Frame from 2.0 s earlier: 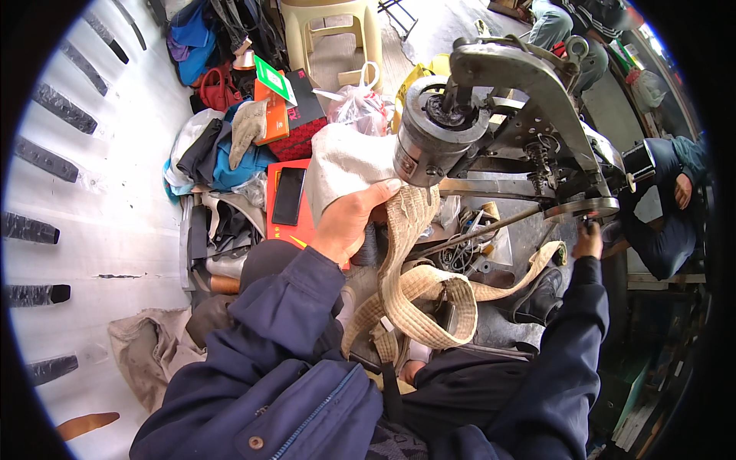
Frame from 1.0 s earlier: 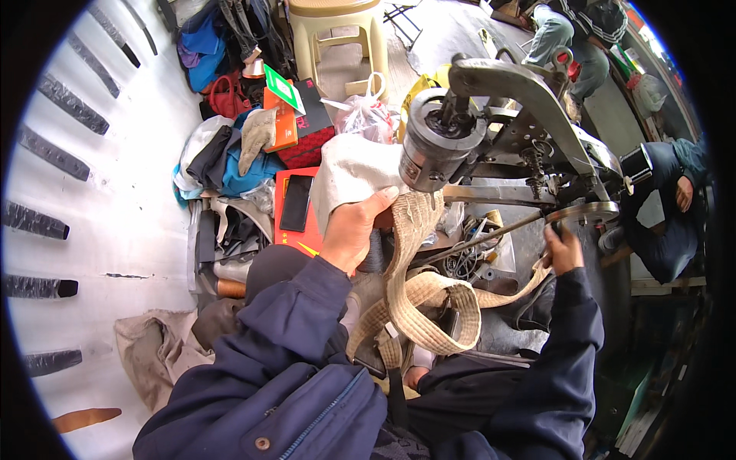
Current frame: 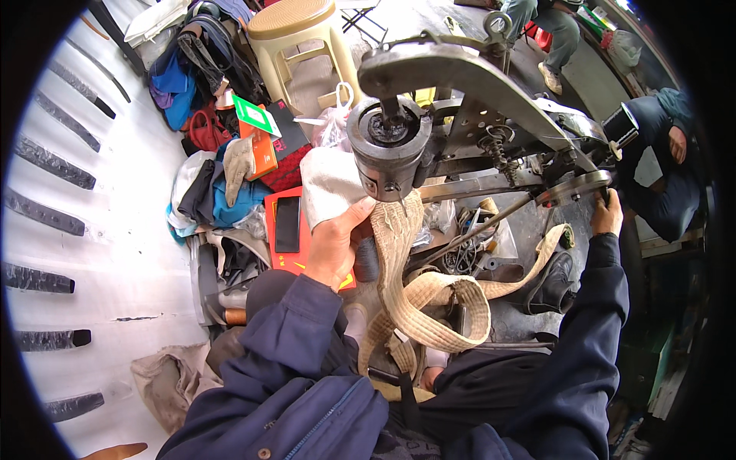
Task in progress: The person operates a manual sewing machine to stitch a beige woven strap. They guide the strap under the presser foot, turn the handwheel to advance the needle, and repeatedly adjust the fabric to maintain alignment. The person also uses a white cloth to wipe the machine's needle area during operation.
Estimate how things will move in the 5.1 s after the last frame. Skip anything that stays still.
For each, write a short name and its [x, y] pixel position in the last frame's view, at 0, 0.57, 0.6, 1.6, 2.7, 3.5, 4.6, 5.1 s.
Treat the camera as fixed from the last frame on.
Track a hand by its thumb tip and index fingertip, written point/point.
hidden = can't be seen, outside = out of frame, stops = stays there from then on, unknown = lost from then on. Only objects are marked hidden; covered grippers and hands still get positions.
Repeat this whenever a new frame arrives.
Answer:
right hand: [597, 191]/[602, 193] [592, 192]/[594, 193] [601, 188]/[604, 188] [572, 205]/[580, 201] [577, 193]/[577, 191] [575, 192]/[574, 195] [599, 188]/[605, 193] [580, 194]/[587, 196]

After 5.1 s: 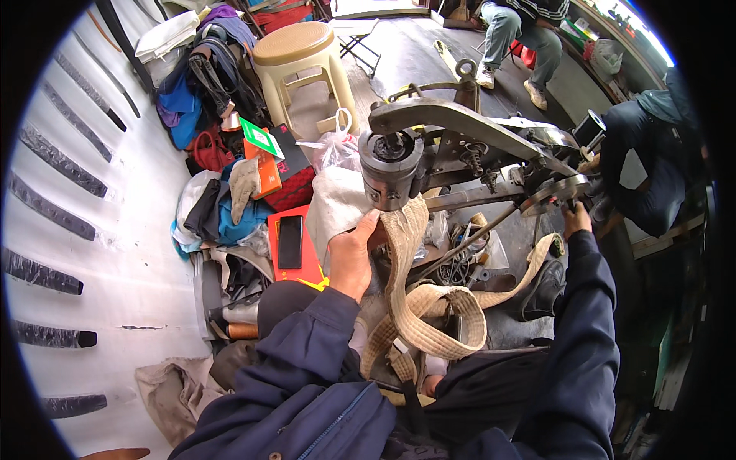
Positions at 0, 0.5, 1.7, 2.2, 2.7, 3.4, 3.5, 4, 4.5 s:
right hand: [565, 202]/[572, 203] [572, 193]/[578, 196] [579, 196]/[587, 199] [533, 211]/[539, 202] [583, 192]/[589, 196] [534, 218]/[539, 218] [522, 223]/[525, 226] [580, 191]/[589, 197] [579, 192]/[587, 195]

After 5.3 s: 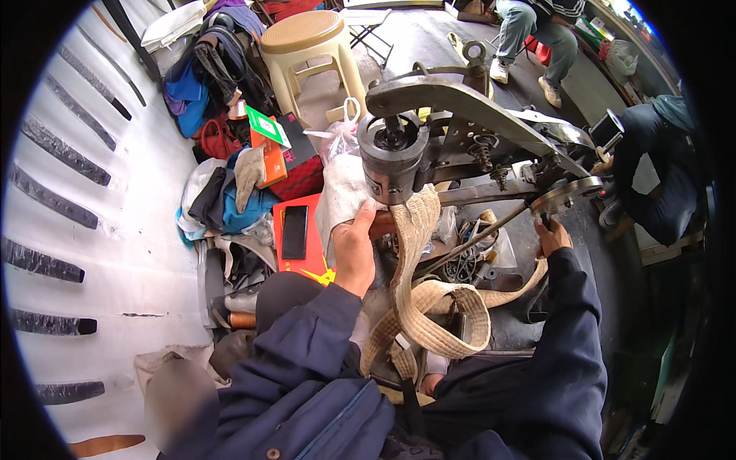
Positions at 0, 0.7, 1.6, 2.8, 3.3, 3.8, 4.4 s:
beige woven strap: [401, 287] [397, 295] [388, 299] [441, 273] [432, 283] [421, 277] [403, 273]
white cloth: [344, 192] [349, 191] [351, 199] [364, 204] [390, 220] [389, 205] [380, 201]
left hand: [369, 203]/[380, 195] [380, 202]/[387, 193] [382, 199]/[391, 195] [373, 164]/[378, 163] [382, 183]/[381, 197] [378, 179]/[387, 166] [372, 160]/[381, 162]
right hand: [537, 223]/[540, 230] [543, 195]/[531, 193] [482, 171]/[483, 149] [421, 286]/[458, 245] [461, 234]/[462, 233] [441, 150]/[430, 158] [392, 152]/[389, 160]

